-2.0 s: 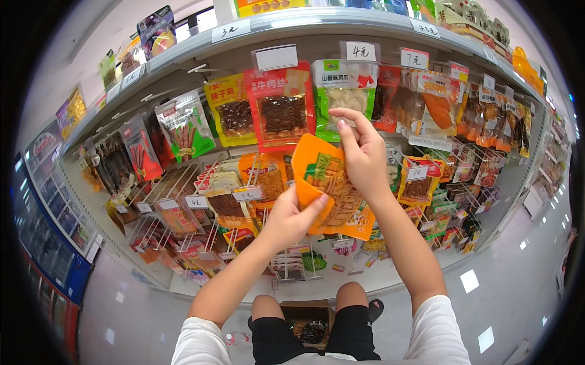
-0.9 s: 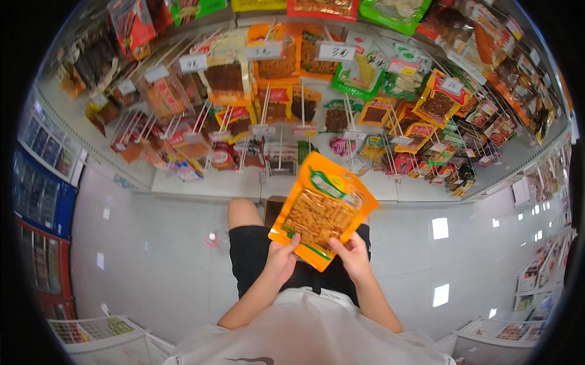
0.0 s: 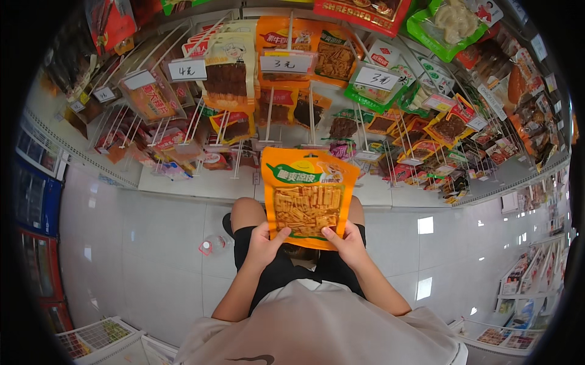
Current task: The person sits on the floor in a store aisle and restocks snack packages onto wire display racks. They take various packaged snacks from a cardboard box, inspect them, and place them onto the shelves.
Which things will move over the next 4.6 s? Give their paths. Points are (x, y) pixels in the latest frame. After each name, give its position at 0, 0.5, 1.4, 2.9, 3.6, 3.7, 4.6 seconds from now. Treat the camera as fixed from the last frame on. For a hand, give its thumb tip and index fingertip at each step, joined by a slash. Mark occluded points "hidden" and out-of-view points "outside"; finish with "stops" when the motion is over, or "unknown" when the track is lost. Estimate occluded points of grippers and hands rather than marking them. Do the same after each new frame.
orange snack pouch of tofu strips: (308, 198) (359, 158) (303, 128) (332, 71) stops
open cardboard box: (302, 255) (302, 255) (302, 255) (302, 255) (288, 234) (289, 237) (306, 237)
left hand: (290, 231)/(291, 222) (370, 114)/(364, 89) (372, 84)/(377, 53) (332, 209)/(339, 201) (275, 245)/(271, 236) (278, 257)/(278, 251) (277, 234)/(271, 238)
right hand: (326, 228)/(323, 220) (375, 185)/(372, 179) (346, 158)/(342, 150) (358, 149)/(363, 134) (349, 249)/(346, 247) (354, 254)/(351, 253) (325, 252)/(319, 247)

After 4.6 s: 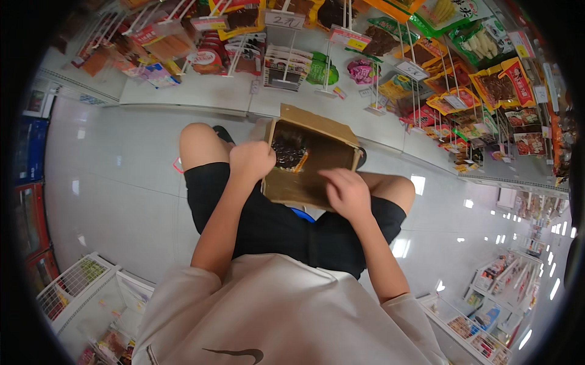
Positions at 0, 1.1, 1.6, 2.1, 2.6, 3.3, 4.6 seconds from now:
open cardboard box: (309, 160) (345, 189) (313, 168) (299, 152) (278, 134) stops
orange-topped clear pouch of dark dried tofu: (289, 155) (285, 159) (385, 197) (370, 191) (342, 181) (349, 162) (353, 94)
green-topped pouch of brown tofu: hidden hidden (385, 170) (355, 173) (323, 168) (294, 158) (276, 102)
green and white bamboo shoot pouch: hidden hidden hidden (328, 198) (302, 179) hidden (287, 137)
left hand: (271, 150)/(263, 155) (302, 162)/(290, 156) (289, 137)/(278, 141) (269, 143)/(263, 139) (287, 182)/(296, 171) (271, 176)/(277, 169) (253, 113)/(260, 111)
right hand: (332, 182)/(326, 175) (299, 173)/(292, 155) (398, 211)/(404, 195) (399, 196)/(387, 178) (372, 182)/(358, 169) (381, 168)/(376, 160) (372, 101)/(376, 95)

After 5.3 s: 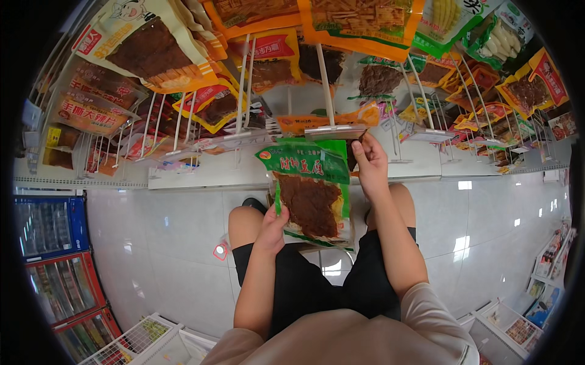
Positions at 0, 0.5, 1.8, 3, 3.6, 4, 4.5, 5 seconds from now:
orange-topped clear pouch of dark dried tofu: (331, 132) (329, 128) (329, 131) (328, 147) (325, 138) (321, 81) (324, 69) (324, 69)
green-topped pouch of brown tofu: (309, 192) (308, 194) (314, 198) (313, 208) (314, 205) (313, 193) (324, 198) (394, 140)
left hand: (286, 207)/(291, 196) (286, 209)/(292, 198) (291, 211)/(296, 202) (288, 221)/(292, 213) (285, 220)/(292, 212) (288, 205)/(294, 199) (298, 208)/(303, 204) (297, 214)/(301, 205)
right hand: (354, 144)/(354, 132) (351, 144)/(352, 131) (355, 150)/(353, 131) (352, 155)/(359, 144) (352, 140)/(356, 126) (340, 68)/(349, 49) (349, 194)/(345, 187) (413, 137)/(409, 131)

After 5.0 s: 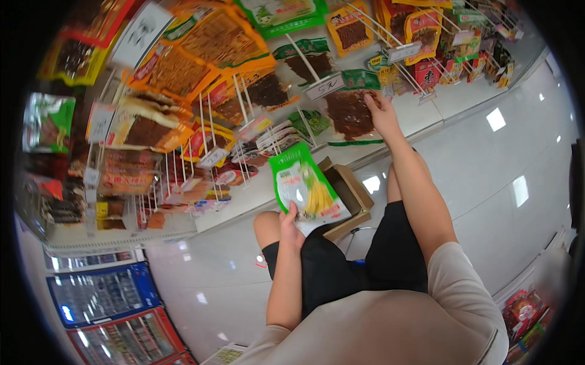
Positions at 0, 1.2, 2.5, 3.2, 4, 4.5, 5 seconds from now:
green-topped pouch of brown tofu: (352, 108) (344, 110) (337, 107) (323, 93) (334, 87) stops
green and white bamboo shoot pouch: (306, 187) (293, 180) (317, 187) (322, 159) (331, 160) (328, 158) (327, 157)
left hand: (292, 202)/(298, 195) (272, 103)/(307, 89) (298, 118)/(304, 107) (285, 94)/(289, 97) (297, 98)/(301, 107) (290, 99)/(296, 108) (289, 100)/(295, 107)
right hand: (365, 96)/(362, 93) (346, 98)/(341, 95) (346, 92)/(343, 92) (340, 97)/(339, 93) (349, 92)/(351, 92) (345, 90)/(346, 91) (344, 90)/(348, 94)

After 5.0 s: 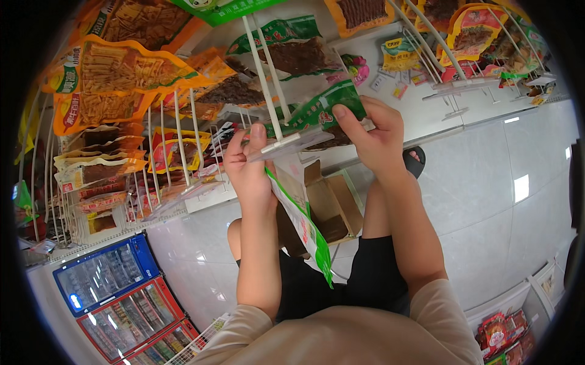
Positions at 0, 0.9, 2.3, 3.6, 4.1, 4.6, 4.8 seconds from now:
green-topped pouch of brown tofu: (320, 119) (322, 122) (286, 60) stops
green and white bamboo shoot pouch: (300, 214) (308, 210) (328, 205) (384, 242) (273, 342) (420, 111) (343, 33)
left hand: (250, 127)/(261, 133) (262, 136)/(268, 151) (270, 195)/(279, 196) (302, 297)/(305, 280) (228, 354)/outside unknown
right hand: (336, 110)/(343, 114) (339, 118)/(343, 120) (348, 234)/(326, 194) (382, 280)/(383, 262) (345, 296)/(348, 276) (453, 158)/(439, 125) (394, 64)/(378, 39)

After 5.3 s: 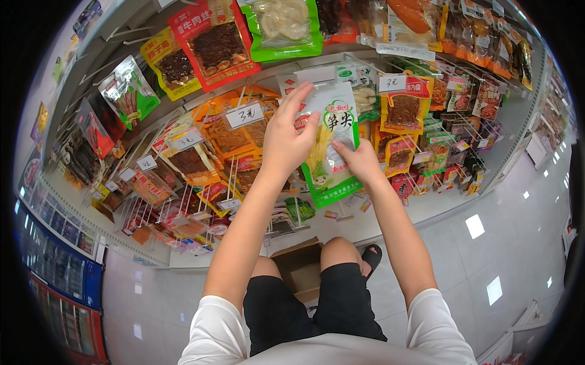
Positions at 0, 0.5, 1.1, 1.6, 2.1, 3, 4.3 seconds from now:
green and white bamboo shoot pouch: (329, 144) (327, 137) (313, 118) stops
left hand: (317, 115)/(311, 88) (331, 136)/(335, 117) (265, 260)/(264, 252) (257, 348)/(261, 344) outside outside (267, 363)/(267, 359)
right hand: (334, 144)/(333, 142) (341, 131)/(345, 121) (346, 302)/(343, 290) (304, 299)/(299, 292) (256, 348)/(257, 346) (262, 343)/(262, 342) (263, 346)/(260, 340)

